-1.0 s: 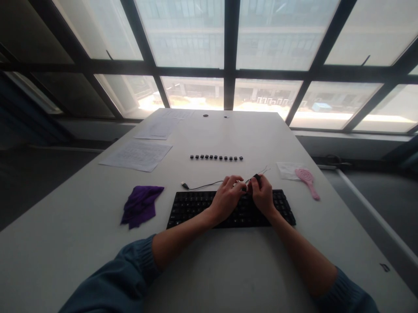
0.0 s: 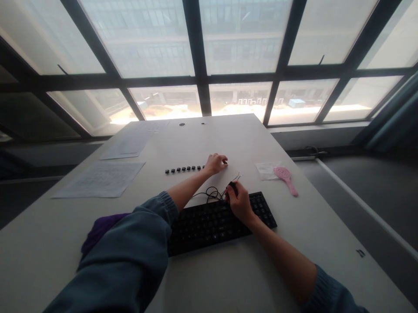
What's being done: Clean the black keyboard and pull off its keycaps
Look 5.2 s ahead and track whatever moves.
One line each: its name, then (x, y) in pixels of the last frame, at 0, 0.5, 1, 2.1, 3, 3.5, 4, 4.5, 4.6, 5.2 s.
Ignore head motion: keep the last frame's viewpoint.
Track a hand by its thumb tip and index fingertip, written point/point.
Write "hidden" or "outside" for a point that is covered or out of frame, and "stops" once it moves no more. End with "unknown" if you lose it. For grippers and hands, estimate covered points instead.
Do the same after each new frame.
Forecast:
keycap puller: (233, 184) (232, 185) (231, 186) (227, 189) (225, 195) (230, 191) (232, 189) (235, 185) stops
left hand: (226, 165)/(227, 162) (221, 167)/(222, 159) (221, 167)/(221, 159) (221, 201)/(226, 199) (223, 202)/(225, 205) (225, 203)/(226, 202) (224, 203)/(228, 200) (225, 203)/(229, 198) (226, 203)/(230, 200) (218, 167)/(220, 164)
right hand: (228, 187)/(228, 191) (227, 188)/(228, 191) (228, 187)/(228, 192) (226, 191)/(226, 195) (225, 198)/(225, 202) (228, 196)/(228, 200) (229, 194)/(229, 197) (232, 188)/(233, 194) (232, 187)/(233, 193) (232, 185)/(234, 190)

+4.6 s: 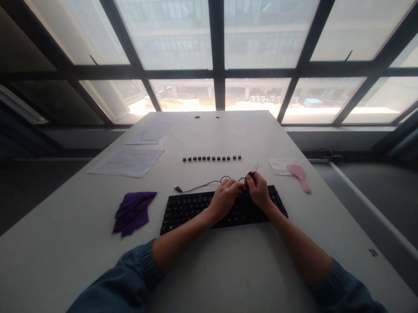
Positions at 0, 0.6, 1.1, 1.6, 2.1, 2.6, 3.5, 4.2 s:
black keycap: hidden (236, 152) (245, 152) (244, 156) stops
left hand: (240, 191)/(244, 188) (236, 156)/(237, 153) (245, 155)/(247, 153) (245, 158)/(246, 152) (237, 174)/(239, 170) (243, 185)/(246, 184) (243, 188)/(245, 190) (245, 190)/(245, 192)
right hand: (247, 176)/(248, 182) (248, 175)/(248, 180) (247, 174)/(248, 179) (247, 174)/(247, 178) (250, 173)/(250, 177) (246, 178)/(247, 182) (246, 183)/(247, 188) (249, 184)/(248, 188)

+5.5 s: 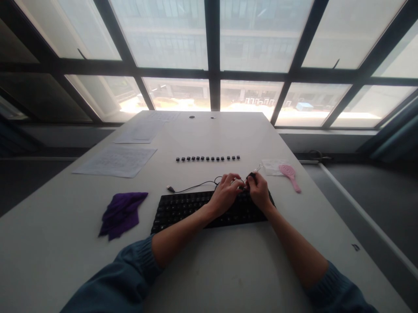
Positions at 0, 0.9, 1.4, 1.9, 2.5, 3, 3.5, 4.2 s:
keycap puller: (252, 175) (253, 173) (259, 171) (256, 172) (243, 177) (239, 183) (245, 182) (249, 179)
black keycap: (243, 184) (243, 154) stops
left hand: (241, 190)/(244, 188) (244, 156)/(245, 155) (243, 158)/(243, 150) (234, 171)/(237, 164) (239, 191)/(241, 188) (237, 191)/(239, 193) (238, 191)/(240, 193) (238, 191)/(242, 185)
right hand: (249, 177)/(249, 182) (250, 174)/(249, 178) (256, 171)/(254, 176) (251, 173)/(250, 178) (241, 180)/(242, 185) (239, 186)/(239, 191) (242, 185)/(242, 189) (246, 182)/(246, 186)

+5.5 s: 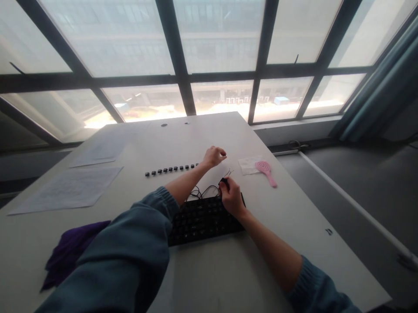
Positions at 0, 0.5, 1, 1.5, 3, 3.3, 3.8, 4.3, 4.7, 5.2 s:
keycap puller: (225, 180) (225, 181) (221, 183) (221, 184) (225, 184) (220, 188) (226, 183) stops
black keycap: hidden hidden hidden hidden hidden hidden (220, 196) (216, 164) (231, 155) (230, 156)
left hand: (226, 157)/(227, 156) (225, 161)/(225, 156) (215, 188)/(217, 184) (216, 204)/(220, 199) (218, 200)/(220, 197) (217, 199)/(219, 200) (220, 201)/(223, 198) (217, 166)/(216, 165) (231, 156)/(231, 155) (230, 159)/(231, 156)
right hand: (222, 183)/(222, 186) (222, 183)/(222, 187) (220, 186)/(219, 190) (220, 188)/(221, 193) (223, 189)/(223, 193) (219, 192)/(220, 197) (224, 186)/(225, 191) (225, 183)/(225, 187) stops

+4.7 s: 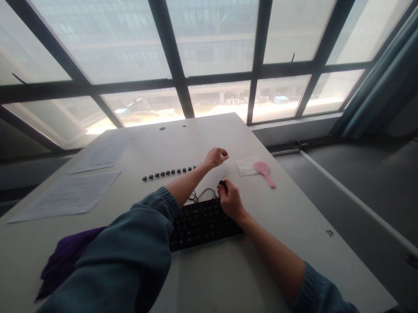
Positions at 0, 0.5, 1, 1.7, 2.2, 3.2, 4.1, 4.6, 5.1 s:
keycap puller: (222, 182) (221, 182) (221, 182) (187, 193) (103, 233) (93, 251) (97, 245) (97, 244) (113, 229)
left hand: (227, 157)/(228, 157) (227, 161)/(228, 158) (185, 168)/(187, 164) (107, 238)/(120, 234) (102, 243)/(113, 237) (102, 263)/(105, 261) (108, 252)/(108, 259) (107, 249)/(114, 251) (108, 249)/(108, 238)
right hand: (220, 186)/(219, 190) (219, 186)/(218, 190) (218, 186)/(219, 190) (181, 198)/(185, 202) (99, 240)/(101, 246) (95, 259)/(89, 264) (96, 251)/(96, 259) (94, 249)/(100, 257) (109, 235)/(110, 241)

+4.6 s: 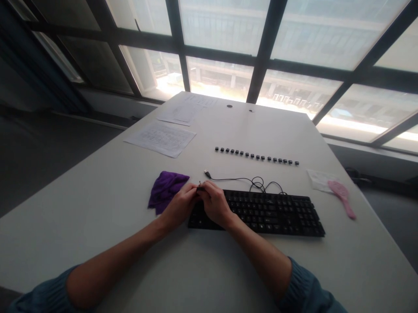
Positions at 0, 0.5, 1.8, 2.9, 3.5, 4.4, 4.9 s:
keycap puller: (201, 187) (210, 181) (215, 178) (218, 177) (207, 182) (203, 186) (202, 189)
black keycap: hidden (202, 189) (210, 151) (214, 154) stops
left hand: (200, 194)/(202, 197) (200, 194)/(201, 185) (212, 152)/(211, 149) (209, 155)/(210, 148) (201, 187)/(205, 185) (204, 200)/(205, 198) (204, 197)/(205, 200)
right hand: (200, 190)/(201, 198) (208, 185)/(207, 189) (209, 182)/(208, 185) (213, 180)/(212, 184) (206, 186)/(205, 191) (203, 189)/(202, 197) (203, 191)/(203, 200)

